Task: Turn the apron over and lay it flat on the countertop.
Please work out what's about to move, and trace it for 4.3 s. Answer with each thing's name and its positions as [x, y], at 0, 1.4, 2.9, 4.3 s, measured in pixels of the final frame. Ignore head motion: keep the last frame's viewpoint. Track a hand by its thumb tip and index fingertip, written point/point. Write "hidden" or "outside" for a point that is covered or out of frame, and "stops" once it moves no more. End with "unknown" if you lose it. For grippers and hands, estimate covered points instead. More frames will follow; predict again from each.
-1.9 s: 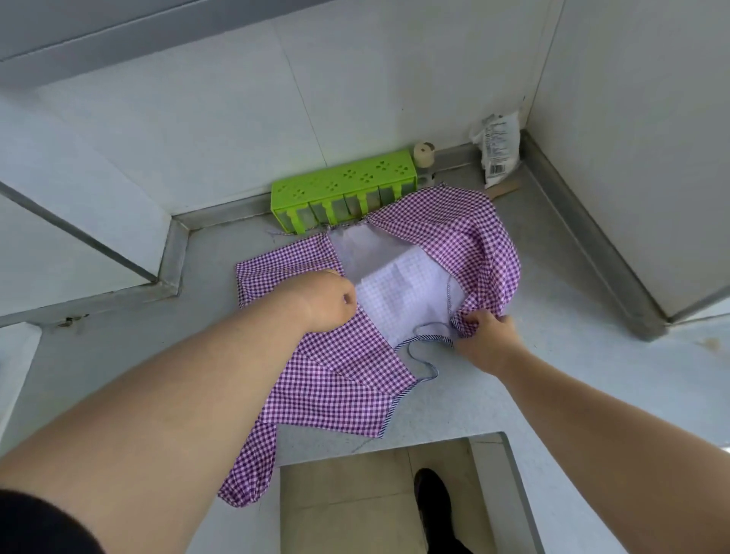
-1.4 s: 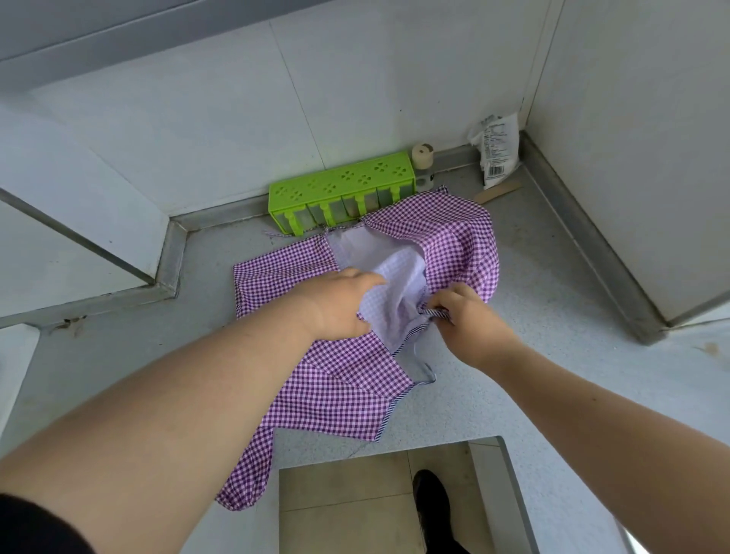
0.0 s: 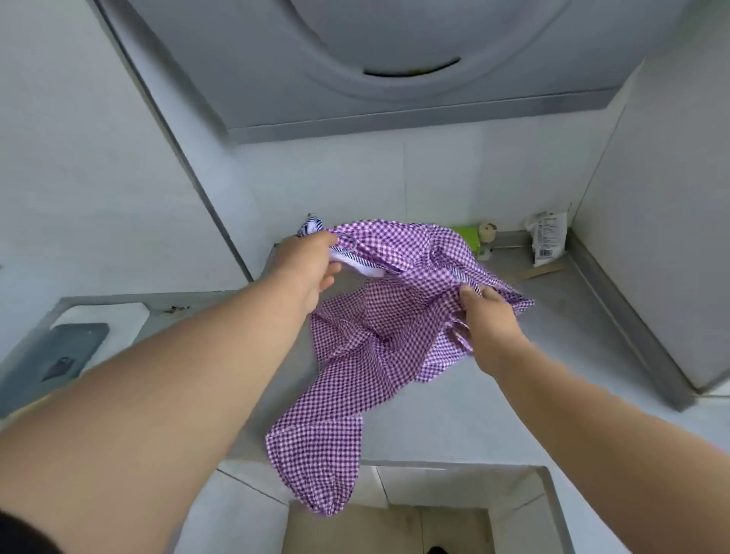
purple checkered apron: [382, 326] [281, 478] [272, 471] [301, 452]
left hand: [334, 234]/[334, 238] outside/[7, 336] [224, 288]/[231, 256] [232, 277]/[247, 247]
right hand: [463, 287]/[456, 297] [287, 153]/[306, 158] [276, 238]/[289, 249] [392, 291]/[414, 258]

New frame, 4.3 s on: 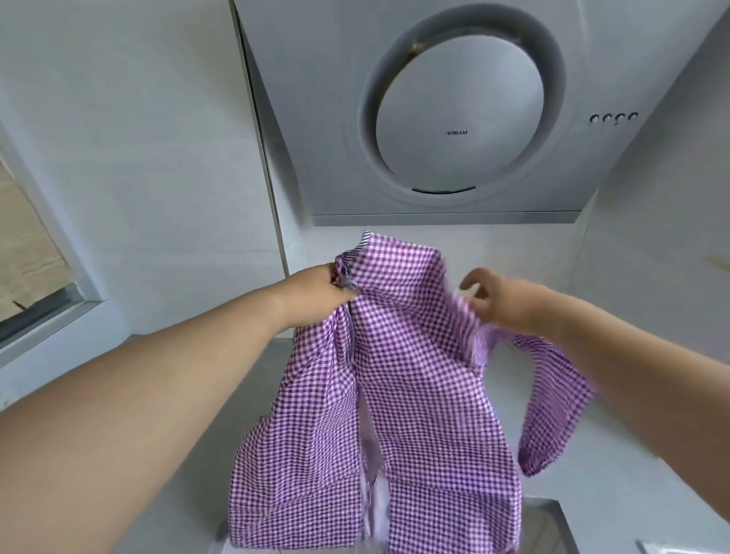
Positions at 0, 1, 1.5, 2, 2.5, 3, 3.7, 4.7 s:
purple checkered apron: [388, 406] [393, 430] [443, 394] [413, 405] [388, 454] [376, 420] [404, 524] [410, 453]
left hand: [368, 286]/[366, 276] [368, 321]/[364, 328] [393, 394]/[410, 376] [356, 320]/[356, 311] [344, 332]/[337, 350] [281, 290]/[286, 300] [349, 386]/[336, 405] [360, 328]/[363, 345]
right hand: [451, 303]/[459, 292] [407, 316]/[402, 323] [468, 255]/[459, 265] [437, 296]/[430, 302] [448, 357]/[456, 360] [518, 304]/[508, 310] [485, 403]/[495, 421] [484, 341]/[481, 347]

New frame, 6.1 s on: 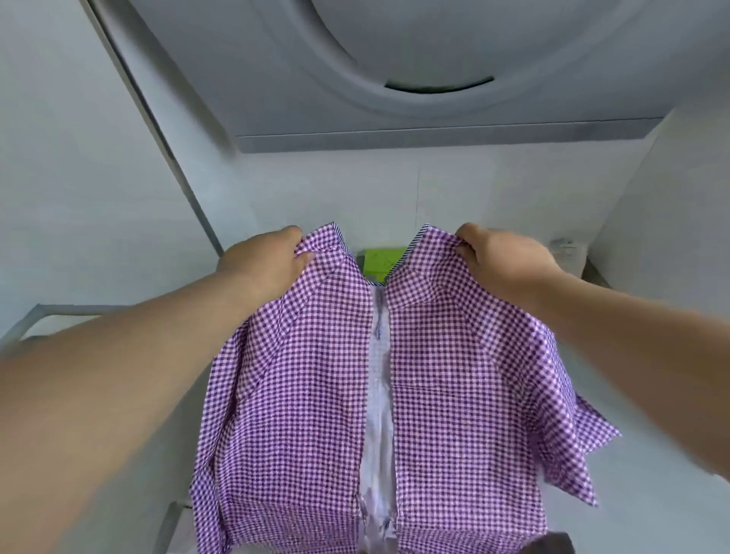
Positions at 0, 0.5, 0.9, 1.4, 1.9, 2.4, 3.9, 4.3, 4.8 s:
purple checkered apron: [388, 406] [394, 379] [387, 390] [386, 413] [382, 403] [377, 402] [377, 395] stops
left hand: [313, 247]/[296, 251] [334, 250]/[320, 252] [336, 263]/[327, 280] [345, 316]/[341, 326] [298, 364]/[303, 342] [249, 398]/[269, 372] [299, 420]/[306, 355] [298, 420]/[306, 354] [323, 446]/[344, 375]
right hand: [461, 239]/[463, 240] [458, 254]/[459, 259] [436, 295]/[443, 283] [363, 370]/[391, 342] [358, 391]/[381, 339] [358, 388]/[379, 333] [356, 400]/[387, 403] [368, 411]/[376, 402] [370, 415]/[379, 409]

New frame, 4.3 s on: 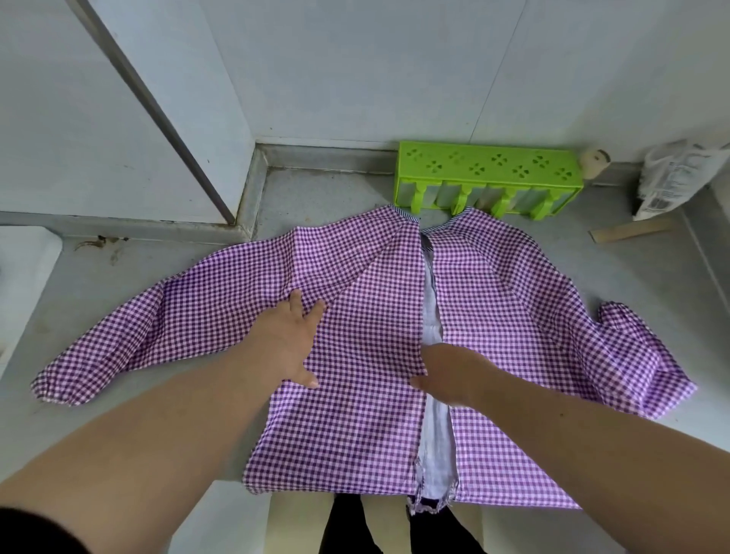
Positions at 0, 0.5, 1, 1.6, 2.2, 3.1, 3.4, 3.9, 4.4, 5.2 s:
purple checkered apron: [422, 354] [427, 355] [431, 355] [426, 357] [437, 364] [477, 361] [480, 360] [488, 357] [469, 352] [447, 353]
left hand: [318, 384]/[321, 295] [353, 414]/[374, 325] [357, 423]/[387, 332] [385, 391]/[385, 328] [447, 373]/[450, 326] [535, 356]/[531, 308] [542, 348]/[539, 311] [551, 369]/[551, 326] [541, 366]/[568, 323] [504, 367]/[520, 306]
right hand: [409, 375]/[414, 357] [417, 386]/[424, 374] [460, 458]/[445, 458] [468, 376]/[453, 350] [555, 343]/[534, 331] [637, 347]/[657, 346] [612, 422]/[597, 365] outside [639, 363]/[662, 347] [539, 377]/[565, 317]

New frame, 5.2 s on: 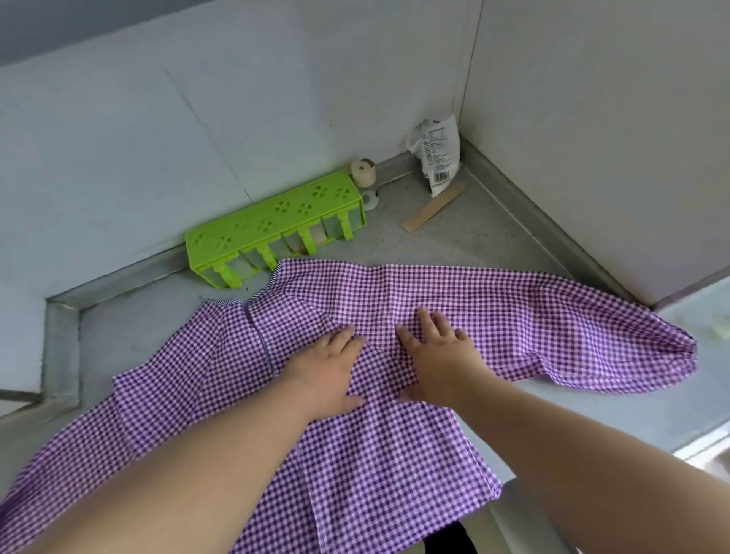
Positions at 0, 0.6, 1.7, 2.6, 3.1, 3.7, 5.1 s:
purple checkered apron: [302, 417] [295, 430] [289, 429] [265, 433] [240, 454] [247, 451] [297, 423]
left hand: [365, 397]/[360, 329] [276, 461]/[250, 381] [278, 465]/[255, 381] outside/[4, 528] outside [8, 526]/[12, 497] [188, 385]/[169, 394]
right hand: [393, 393]/[400, 319] [363, 398]/[335, 341] [314, 470]/[299, 471] [287, 465]/[240, 394] [275, 472]/[230, 397] [277, 471]/[230, 398] [357, 327]/[363, 264]

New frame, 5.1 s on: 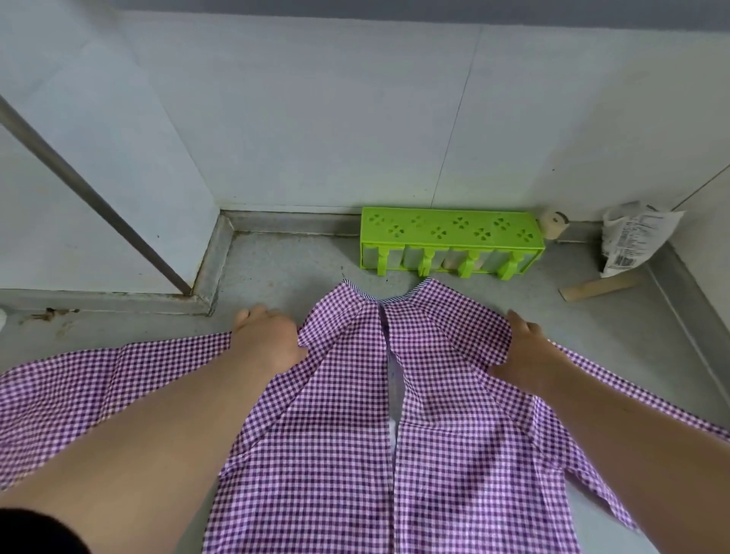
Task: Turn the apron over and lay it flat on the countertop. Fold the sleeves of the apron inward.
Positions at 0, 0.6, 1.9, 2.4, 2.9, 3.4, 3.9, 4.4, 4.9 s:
purple checkered apron: [394, 434] [391, 476] outside hidden hidden [322, 551] outside outside outside
left hand: [310, 345]/[287, 344] [301, 321]/[292, 337] unknown
right hand: [486, 370]/[513, 312] [505, 368]/[510, 363] unknown

